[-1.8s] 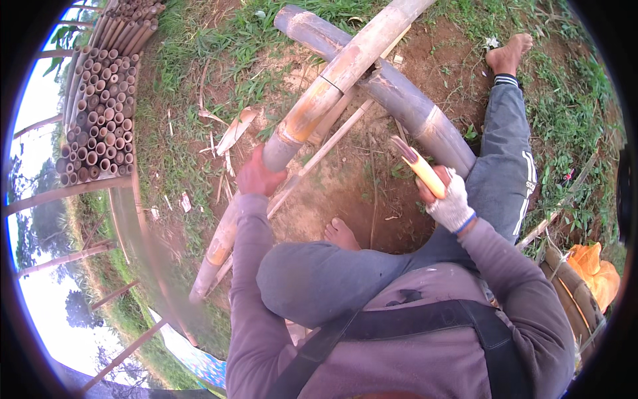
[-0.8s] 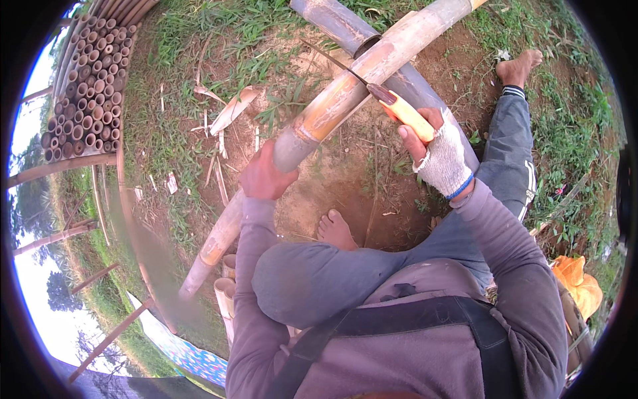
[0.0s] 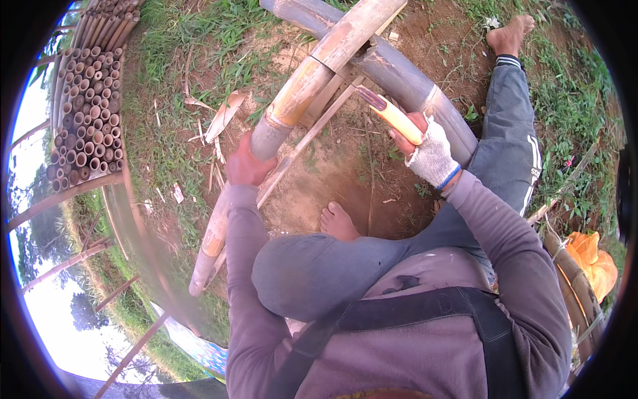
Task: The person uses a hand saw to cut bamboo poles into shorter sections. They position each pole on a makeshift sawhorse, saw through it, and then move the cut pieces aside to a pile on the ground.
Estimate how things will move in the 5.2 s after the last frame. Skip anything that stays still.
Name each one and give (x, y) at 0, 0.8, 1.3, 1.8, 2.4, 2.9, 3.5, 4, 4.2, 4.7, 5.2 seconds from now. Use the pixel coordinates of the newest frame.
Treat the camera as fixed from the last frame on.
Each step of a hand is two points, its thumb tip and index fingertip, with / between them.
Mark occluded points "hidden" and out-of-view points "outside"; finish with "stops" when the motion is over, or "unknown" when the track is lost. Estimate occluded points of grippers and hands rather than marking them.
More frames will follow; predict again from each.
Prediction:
hand saw with orange handle: (369, 98) (355, 94) (363, 105) (350, 82) (255, 280) (255, 280) (255, 280) (255, 280) (255, 280) (347, 180) (463, 202)
short bamboo section with orange patches: (254, 160) (257, 163) (258, 167) (261, 165) (258, 227) (238, 224) (287, 367) (350, 342) (344, 340) (339, 337) hidden
long bamboo pole: (361, 22) (363, 21) (361, 20) (381, 15) (431, 241) stops
left hand: (276, 161)/(255, 136) (277, 157)/(255, 135) (276, 157)/(253, 135) (281, 156)/(260, 133) (291, 214)/(250, 206) (212, 251)/(218, 235) (279, 376)/(277, 366) (341, 343)/(350, 354) (335, 342)/(339, 354) (274, 351)/(275, 363) (247, 162)/(228, 144)
right hand: (391, 133)/(398, 124) (378, 132)/(384, 119) (386, 144)/(393, 133) (367, 109)/(377, 105) (367, 110)/(359, 103) (347, 61)/(333, 61) (207, 230)/(225, 210) (346, 80)/(355, 62) (392, 88)/(398, 86) (396, 185)/(396, 166) (424, 235)/(431, 216)

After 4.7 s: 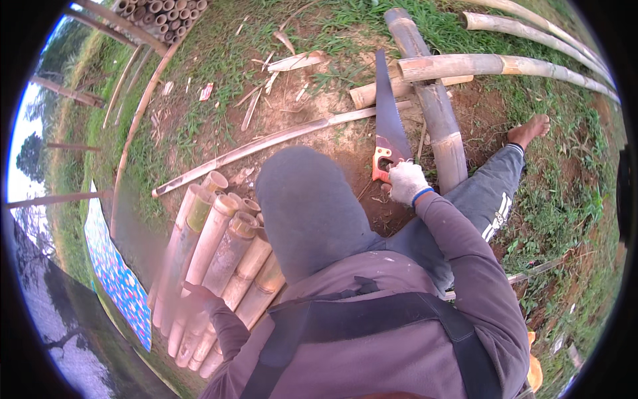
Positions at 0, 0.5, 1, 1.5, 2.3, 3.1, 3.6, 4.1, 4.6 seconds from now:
hand saw with orange handle: (388, 125) (477, 116) (531, 217) (529, 211) stops
long bamboo pole: (508, 66) (508, 66) (520, 61) (456, 70) (266, 93) (266, 93) (266, 93) (266, 93) (412, 43)
thin split bamboo measuring stick: (279, 138) (279, 138) (279, 138) (279, 138) (289, 151) (282, 149) (274, 124) (315, 115) (316, 109)
left hand: (181, 281)/(173, 296) (308, 87)/(304, 67) (412, 90)/(409, 60) (247, 141)/(258, 107) (284, 163)/(293, 141) (306, 143)/(301, 134) (312, 121)/(301, 114) (309, 108)/(299, 93) (372, 105)/(373, 68)
right hand: (388, 191)/(396, 178) (416, 201)/(428, 186) (493, 235)/(500, 239) (507, 123)/(507, 128) (294, 116)/(303, 118) (405, 120)/(407, 105) (411, 105)/(407, 86) (405, 85)/(406, 69) (411, 88)/(417, 67)

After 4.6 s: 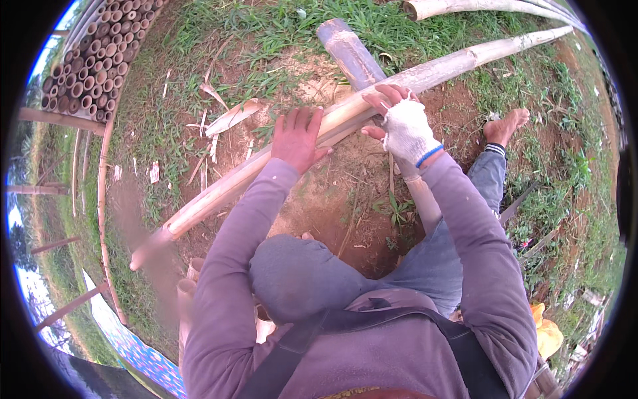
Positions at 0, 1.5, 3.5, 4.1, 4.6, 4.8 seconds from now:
hand saw with orange handle: (516, 204) (441, 132) (438, 138) (398, 139) (390, 142) (398, 154)
long bamboo pole: (364, 102) (416, 87) (371, 110) (329, 126) (321, 131) (323, 130)
thin split bamboo measuring stick: (269, 160) (265, 152) (271, 218) stops
left hand: (328, 152)/(318, 109) (378, 113)/(356, 83) (310, 149)/(303, 113) (279, 169)/(270, 141) stops
right hand: (368, 127)/(370, 100) (454, 173)/(460, 162) (453, 197)/(461, 183) (424, 196)/(436, 177) (418, 196)/(427, 172) (426, 215)/(437, 191)

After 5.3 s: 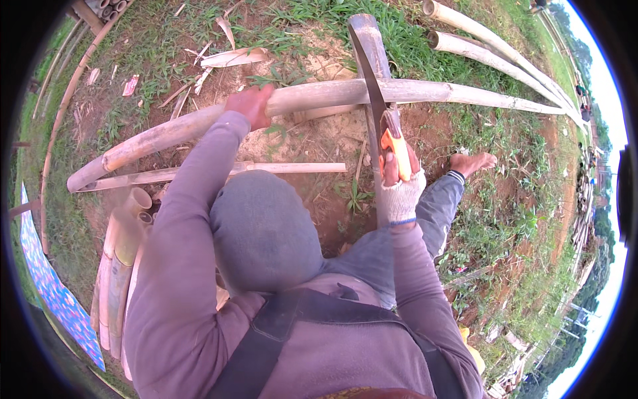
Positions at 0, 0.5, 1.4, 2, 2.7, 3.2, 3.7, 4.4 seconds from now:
hand saw with orange handle: (380, 105) (377, 88) (384, 156) (381, 130) (377, 92) (390, 104) (386, 85) (389, 155)
long bamboo pole: (324, 95) (318, 97) (315, 96) (315, 97) (319, 96) (312, 92) stops
right hand: (392, 158)/(402, 144) (389, 128)/(395, 119) (389, 208)/(400, 192) (394, 177)/(401, 164) (383, 129)/(395, 117) (393, 142)/(397, 139) (389, 115)/(392, 115) (393, 204)/(400, 195)

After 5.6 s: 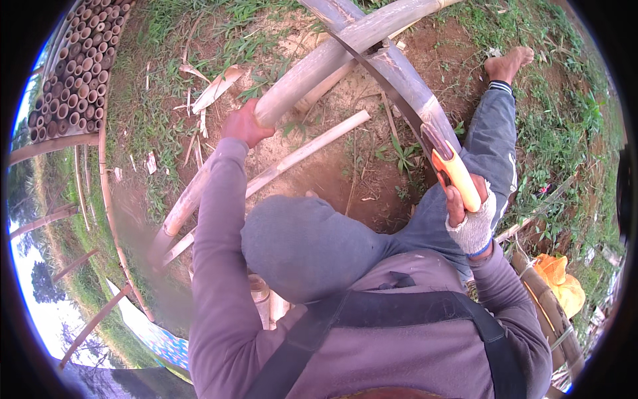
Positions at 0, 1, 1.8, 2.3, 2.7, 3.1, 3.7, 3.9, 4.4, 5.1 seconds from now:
hand saw with orange handle: (419, 128) (413, 122) (359, 43) (370, 61) (417, 111) (393, 87) (362, 57) (366, 59) (359, 52) (399, 110)
left hand: (272, 130)/(259, 103) (269, 130)/(258, 105) (275, 130)/(264, 105) (274, 128)/(264, 102) (274, 129)/(264, 105) (270, 126)/(260, 102) (284, 117)/(269, 91) (283, 117)/(270, 92) (281, 117)/(265, 92) (279, 119)/(263, 94)
right hand: (440, 177)/(444, 163) (433, 172)/(436, 164) (383, 88)/(391, 80) (402, 106)/(409, 99) (451, 165)/(455, 157) (422, 124)/(430, 122) (389, 95)/(395, 93) (397, 100)/(402, 101) (374, 86)/(384, 89) (414, 149)/(417, 151)

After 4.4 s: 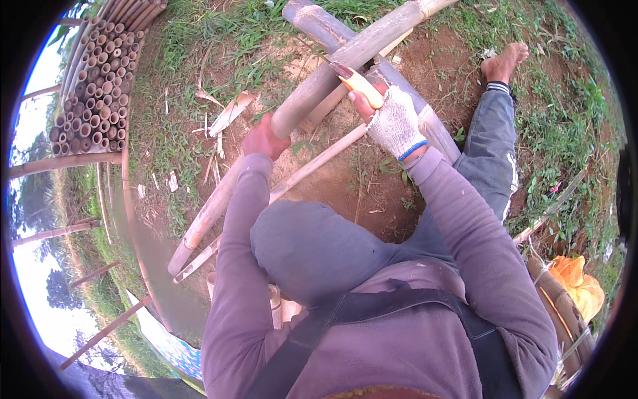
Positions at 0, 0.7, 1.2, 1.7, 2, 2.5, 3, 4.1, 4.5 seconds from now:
hand saw with orange handle: (344, 73) (385, 122) (371, 104) (351, 84) (382, 114) (398, 137) (400, 140) (385, 110) (410, 139)
right hand: (361, 102)/(372, 104) (402, 157)/(406, 159) (383, 140)/(394, 140) (365, 116)/(379, 118) (396, 149)/(401, 146) (409, 170)/(414, 168) (410, 170)/(415, 165) (407, 141)/(415, 139) (430, 174)/(436, 174)

